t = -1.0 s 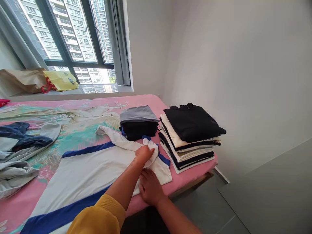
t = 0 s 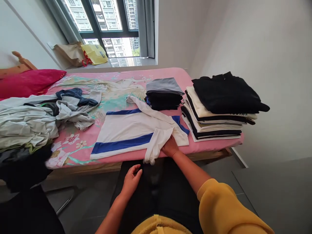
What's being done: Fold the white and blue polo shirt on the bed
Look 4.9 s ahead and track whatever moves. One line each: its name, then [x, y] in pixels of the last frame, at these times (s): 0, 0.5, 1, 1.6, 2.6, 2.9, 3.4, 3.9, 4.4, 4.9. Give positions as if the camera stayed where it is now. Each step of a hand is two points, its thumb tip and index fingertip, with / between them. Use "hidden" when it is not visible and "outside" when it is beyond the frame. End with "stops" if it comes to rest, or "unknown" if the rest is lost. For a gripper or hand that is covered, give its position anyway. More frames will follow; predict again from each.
left hand: [142, 169]/[141, 165] [147, 164]/[149, 161] [144, 165]/[147, 164] [145, 168]/[147, 167] [139, 190]/[138, 182] [139, 192]/[138, 180] [149, 184]/[149, 181] [154, 173]/[147, 166] [150, 168]/[152, 170] [136, 127]/[136, 129]
right hand: [158, 143]/[157, 134] [158, 144]/[158, 135] [159, 143]/[159, 133] [159, 144]/[159, 135] [158, 145]/[159, 134] [158, 145]/[159, 134] [157, 145]/[158, 134] [158, 144]/[158, 134] [158, 144]/[159, 134] [156, 148]/[154, 140]

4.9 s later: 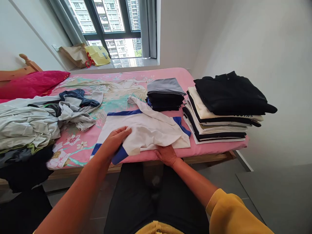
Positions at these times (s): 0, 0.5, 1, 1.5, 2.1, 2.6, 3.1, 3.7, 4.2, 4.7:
left hand: [135, 129]/[135, 131] [155, 99]/[157, 99] [120, 135]/[127, 131] [114, 138]/[111, 135] [112, 142]/[108, 144] [111, 144]/[110, 145] [112, 146]/[110, 148] [107, 143]/[105, 140] [149, 131]/[156, 128] [157, 133]/[157, 125]
right hand: [156, 150]/[155, 141] [157, 146]/[153, 139] [156, 146]/[157, 134] [156, 148]/[157, 139] [158, 137]/[161, 145] [160, 142]/[163, 149] [156, 126]/[153, 125] [154, 124]/[152, 123] [177, 137]/[173, 132] [180, 136]/[176, 134]

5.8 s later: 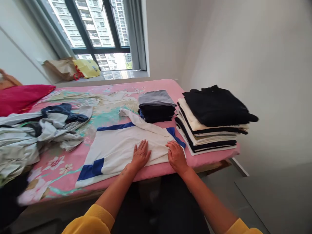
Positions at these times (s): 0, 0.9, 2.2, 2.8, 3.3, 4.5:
white and blue long-sleeved polo shirt: [132, 150] [136, 148] [132, 150] [133, 149] [131, 149] [126, 146]
left hand: [150, 151]/[148, 142] [95, 166]/[95, 166] [109, 165]/[118, 161] [118, 165]/[117, 155] [121, 159]/[120, 150] [101, 130]/[102, 129]
right hand: [170, 151]/[166, 145] [149, 160]/[149, 149] [131, 158]/[127, 156] [134, 158]/[137, 146] [132, 137]/[132, 135] [131, 140]/[128, 136]

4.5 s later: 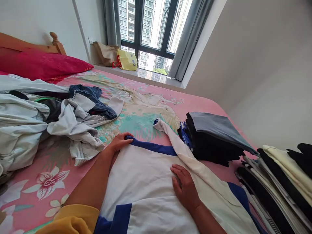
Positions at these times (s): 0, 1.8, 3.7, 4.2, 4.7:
white and blue long-sleeved polo shirt: [166, 189] outside outside outside [188, 220]
left hand: [132, 139]/[132, 137] [111, 189]/[117, 184] outside/[213, 213] [234, 184]/[228, 179] outside
right hand: [175, 178]/[171, 169] outside outside [208, 229]/[201, 204] [212, 195]/[208, 179]

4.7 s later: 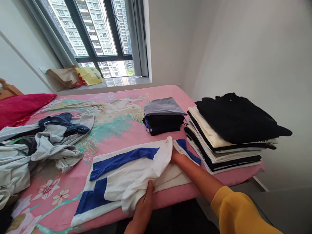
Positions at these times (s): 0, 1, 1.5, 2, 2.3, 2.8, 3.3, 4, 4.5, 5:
left hand: [151, 183]/[154, 183] [169, 163]/[173, 162] [164, 154]/[167, 151] [160, 151]/[165, 149] [164, 151]/[163, 146] [159, 148]/[162, 144] stops
right hand: [160, 154]/[160, 146] [167, 156]/[163, 143] unknown

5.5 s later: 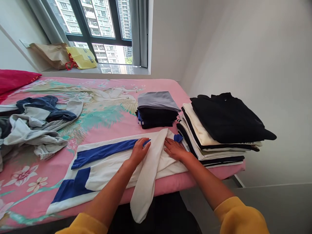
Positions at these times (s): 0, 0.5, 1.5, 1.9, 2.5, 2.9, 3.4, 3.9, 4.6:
white and blue long-sleeved polo shirt: [124, 163] [128, 165] [128, 164] [126, 164] [126, 165] [132, 163] [131, 165] [130, 165] [129, 166]
left hand: [149, 145]/[150, 141] [131, 218]/[128, 207] unknown
right hand: [165, 148]/[162, 140] [168, 144]/[165, 141] [166, 132]/[167, 134] [156, 135]/[155, 135] [166, 132]/[166, 129] [166, 131]/[168, 136] [167, 133]/[170, 132] [147, 144]/[146, 144] [140, 152]/[136, 149]

